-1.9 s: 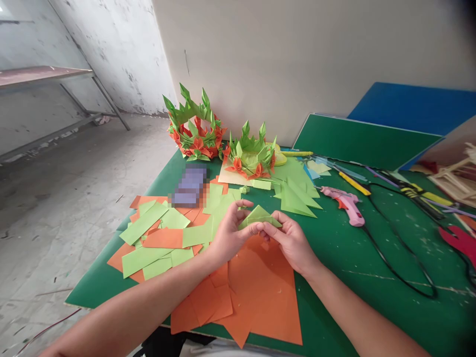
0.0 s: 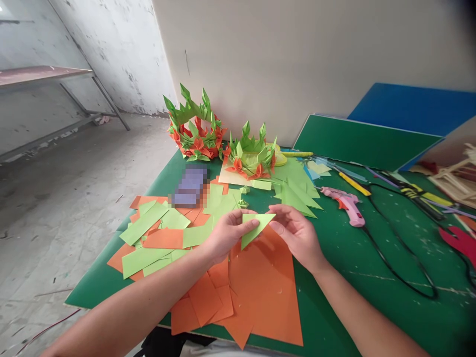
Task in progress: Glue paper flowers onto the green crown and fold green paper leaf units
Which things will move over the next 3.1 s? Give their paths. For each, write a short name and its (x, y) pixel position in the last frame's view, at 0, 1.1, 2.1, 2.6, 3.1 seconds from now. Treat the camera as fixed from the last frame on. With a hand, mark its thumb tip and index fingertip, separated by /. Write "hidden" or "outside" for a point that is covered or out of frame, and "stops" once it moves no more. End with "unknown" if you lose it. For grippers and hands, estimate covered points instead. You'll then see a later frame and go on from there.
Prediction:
left hand: (261, 219)/(257, 216) (264, 225)/(254, 221) (265, 231)/(261, 221) (263, 227)/(259, 218) (261, 224)/(258, 216)
right hand: (271, 222)/(270, 210) (274, 227)/(267, 222) (267, 228)/(259, 226) (268, 230)/(251, 219) (271, 232)/(253, 219)

